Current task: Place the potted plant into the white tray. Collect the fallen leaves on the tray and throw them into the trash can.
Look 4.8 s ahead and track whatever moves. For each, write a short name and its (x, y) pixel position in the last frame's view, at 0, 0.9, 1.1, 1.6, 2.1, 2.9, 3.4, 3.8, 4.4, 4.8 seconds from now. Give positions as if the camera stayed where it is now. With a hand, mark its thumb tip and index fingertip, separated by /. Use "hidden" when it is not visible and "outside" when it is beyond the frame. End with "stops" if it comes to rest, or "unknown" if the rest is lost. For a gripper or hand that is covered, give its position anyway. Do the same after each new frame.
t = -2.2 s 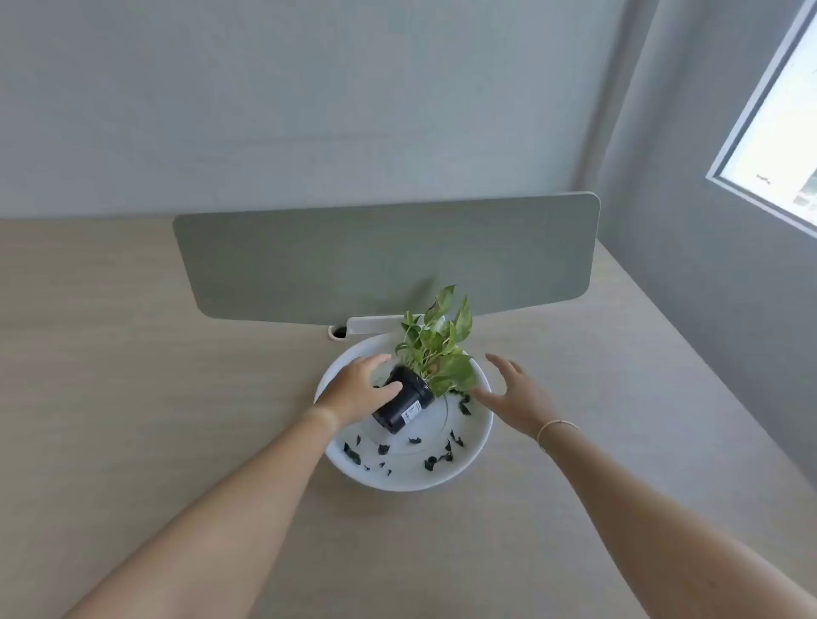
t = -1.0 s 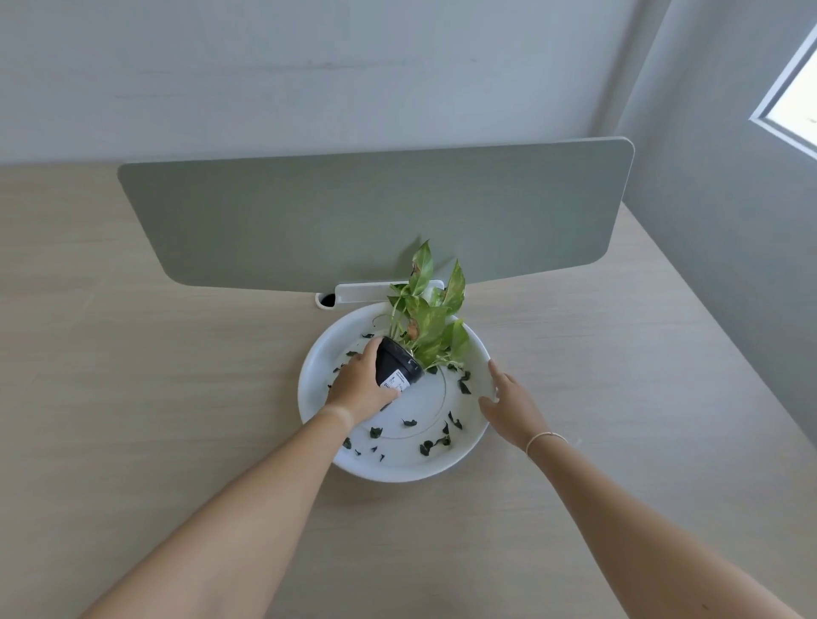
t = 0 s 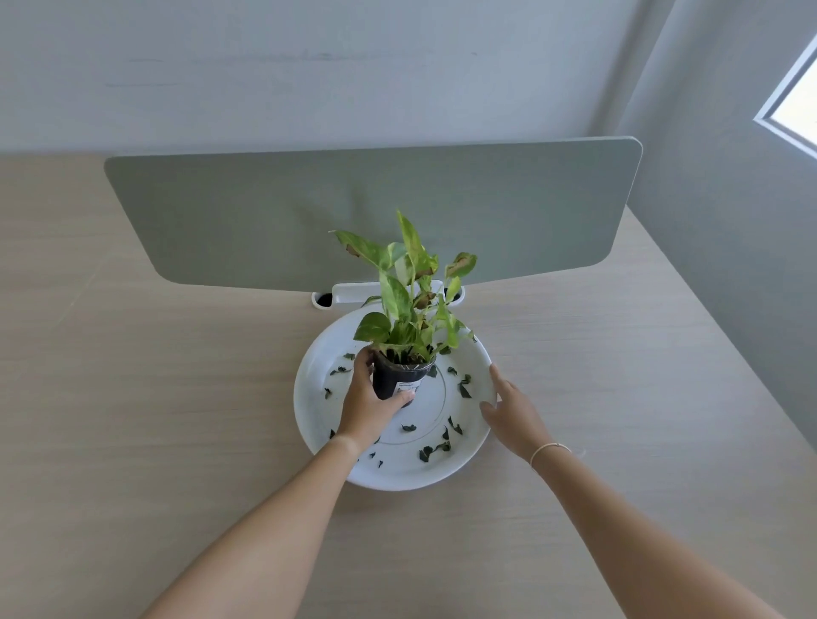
left hand: (411, 394)/(384, 349) (405, 402)/(390, 374) (405, 402)/(390, 374) (404, 407)/(387, 377) (378, 416)/(355, 366) (337, 401)/(345, 367) (346, 407)/(343, 410) (349, 420)/(349, 421) (361, 430)/(372, 421) (361, 426)/(376, 421)
right hand: (484, 401)/(492, 359) (485, 402)/(493, 360) (484, 403)/(492, 360) (484, 402)/(492, 361) (481, 404)/(493, 365) (474, 390)/(459, 359) (463, 399)/(448, 376) (464, 406)/(452, 398) (467, 404)/(456, 390) (468, 417)/(442, 404)

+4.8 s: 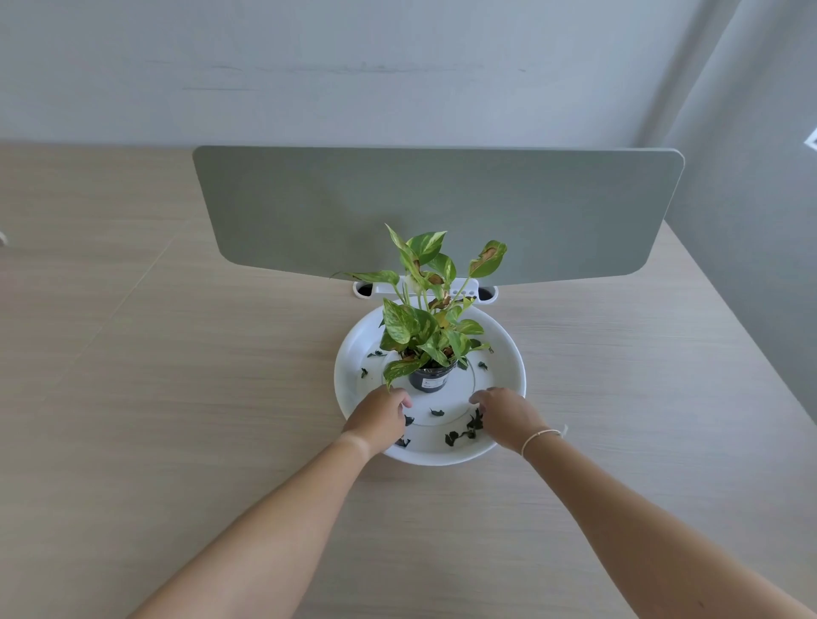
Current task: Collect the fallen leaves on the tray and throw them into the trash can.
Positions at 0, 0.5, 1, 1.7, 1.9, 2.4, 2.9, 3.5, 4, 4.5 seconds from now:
bunch of dark leaf scraps: (468, 426) (452, 434) (450, 427) (457, 426) (457, 425) hidden hidden hidden hidden hidden
left hand: (393, 405)/(407, 403) (421, 440)/(422, 406) (392, 423)/(407, 417) (426, 443)/(406, 423) (411, 438)/(405, 424) (370, 410)/(382, 404) (380, 422)/(375, 420) (376, 414)/(382, 422) (379, 419)/(389, 427) (362, 408)/(378, 413)
right hand: (495, 407)/(470, 394) (460, 428)/(431, 400) (460, 421)/(442, 415) (441, 436)/(454, 417) (459, 429)/(458, 417) (479, 413)/(469, 415) (474, 421)/(469, 411) (474, 416)/(466, 416) (471, 415)/(466, 422) (483, 403)/(477, 407)

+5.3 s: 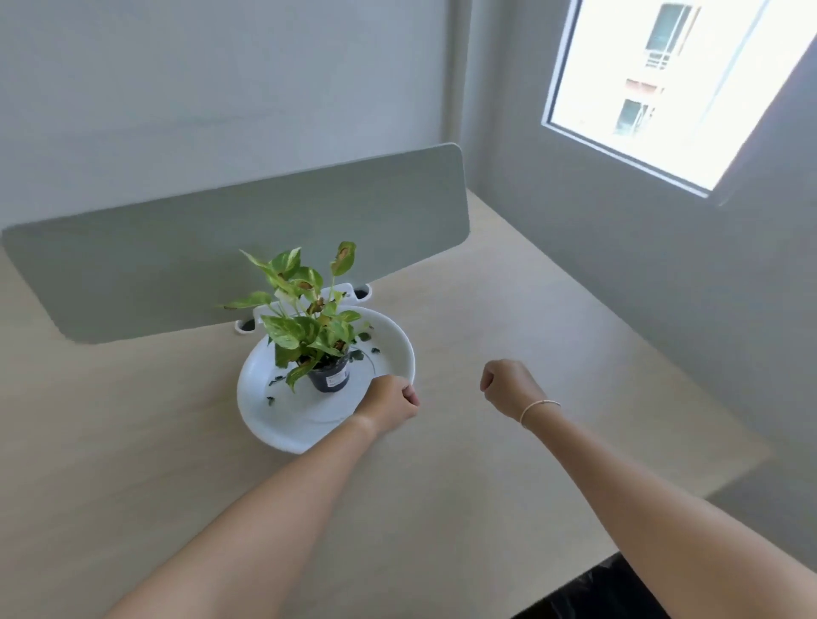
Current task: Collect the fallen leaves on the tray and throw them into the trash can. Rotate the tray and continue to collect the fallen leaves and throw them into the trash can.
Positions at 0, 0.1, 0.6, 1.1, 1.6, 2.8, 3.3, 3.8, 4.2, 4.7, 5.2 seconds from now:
round white tray: (325, 379) (325, 379) (325, 379) (325, 379) (325, 379) (335, 382) (336, 382) (337, 383) (338, 381) (342, 407) (327, 386)
left hand: (407, 406)/(420, 407) (446, 403)/(457, 405) (657, 493)/(668, 498) (738, 576)/(748, 570) (746, 543)/(754, 531) (270, 435)/(265, 416) (255, 425)/(246, 405) (270, 432)/(257, 411) (282, 437)/(267, 420) (252, 438)/(259, 427) (264, 438)/(262, 427)
right hand: (505, 383)/(485, 389) (552, 392)/(532, 398) (784, 542)/(756, 536) (784, 612)/(761, 589) (796, 584)/(780, 559) (389, 394)/(406, 365) (401, 388)/(396, 365) (391, 401)/(395, 374) (390, 416)/(386, 391) (415, 387)/(398, 368) (391, 389)/(403, 368)

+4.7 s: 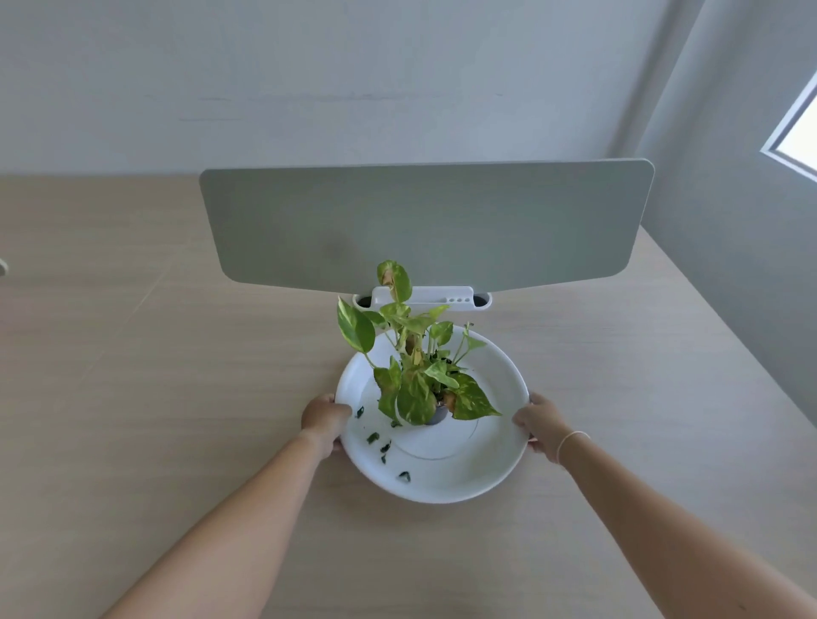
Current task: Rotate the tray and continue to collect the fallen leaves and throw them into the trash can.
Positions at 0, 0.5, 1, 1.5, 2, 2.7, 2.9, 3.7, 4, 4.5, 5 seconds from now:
round white tray: (433, 412) (424, 385) (429, 375) (444, 382) (441, 379) (430, 376) stops
bunch of green leaf scraps: hidden hidden (393, 391) (393, 391) (393, 391) (393, 391) (393, 391) (393, 391) (393, 391) (407, 347) (410, 337)
bunch of green leaf scraps: (386, 449) (386, 449) (386, 449) (386, 449) (386, 449) (386, 449) (386, 449) (386, 449) (386, 449) (472, 389) (472, 386)
left hand: (347, 415)/(355, 407) (357, 420)/(358, 408) (390, 433)/(392, 412) (365, 411)/(363, 394) (372, 420)/(371, 403) (373, 431)/(373, 412) (376, 431)/(375, 413) (358, 396)/(356, 369) (372, 391)/(378, 366) (386, 395)/(389, 368) (386, 389)/(388, 386)
right hand: (520, 425)/(505, 396) (494, 418)/(510, 397) (468, 437)/(472, 410) (510, 421)/(506, 398) (520, 414)/(508, 385) (500, 418)/(512, 381) (495, 428)/(513, 383) (510, 395)/(515, 364) (493, 388)/(483, 361) (489, 391)/(472, 372) (484, 384)/(471, 367)

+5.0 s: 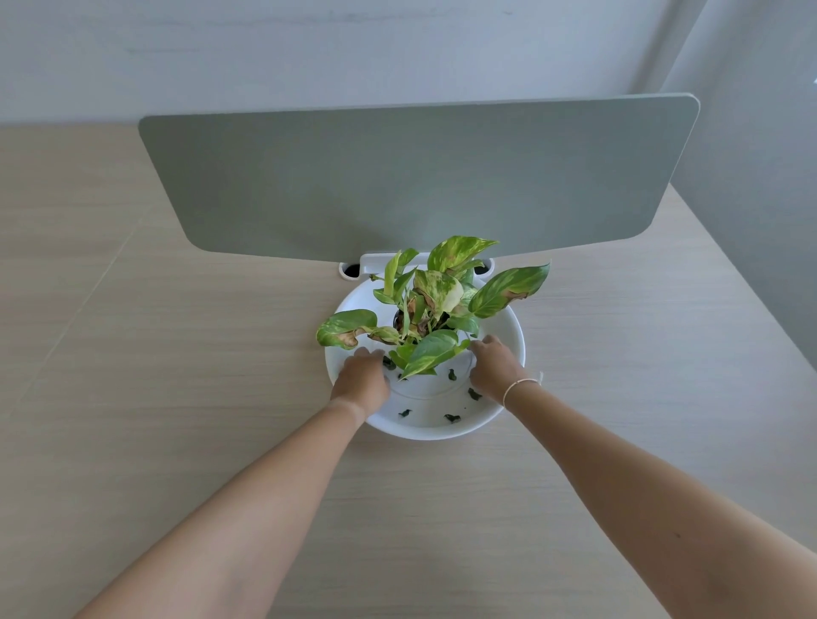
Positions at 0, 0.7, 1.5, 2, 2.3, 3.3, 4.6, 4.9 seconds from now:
bunch of green leaf scraps: (388, 365) (398, 368) (402, 411) (407, 420) (412, 418) (412, 412) (389, 491) outside
bunch of green leaf scraps: (471, 388) (459, 388) (460, 406) (451, 405) hidden hidden (456, 400) (485, 398)
left hand: (376, 372)/(379, 367) (405, 377)/(393, 367) (379, 390)/(380, 386) (408, 416)/(393, 392) (396, 404)/(402, 410) (393, 399)/(396, 404) (372, 391)/(380, 394) (397, 396)/(405, 408)
right hand: (484, 365)/(470, 345) (456, 383)/(447, 388) (474, 384)/(458, 385) (451, 415)/(451, 399) (464, 397)/(454, 397) (489, 368)/(480, 367) (467, 390)/(471, 397) (494, 385)/(498, 391)

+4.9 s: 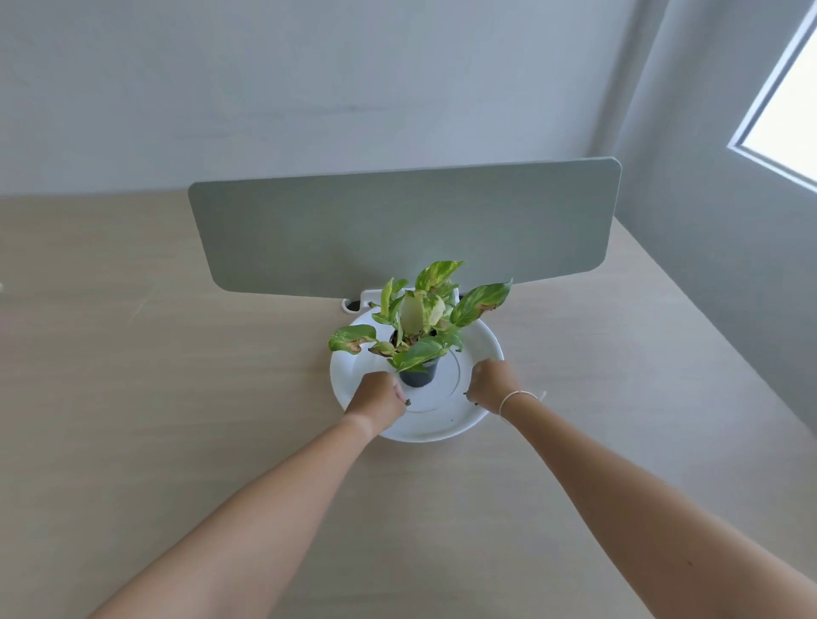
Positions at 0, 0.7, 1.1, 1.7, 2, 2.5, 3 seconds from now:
bunch of green leaf scraps: (407, 402) (680, 514) outside outside hidden hidden hidden
bunch of green leaf scraps: (470, 398) (795, 564) outside outside hidden hidden hidden
left hand: (394, 400)/(401, 407) (657, 504)/(664, 513) outside outside outside (777, 589)/(782, 563) (478, 435)/(476, 409)
right hand: (478, 392)/(480, 392) (810, 569)/outside outside outside outside outside (547, 418)/(551, 405)

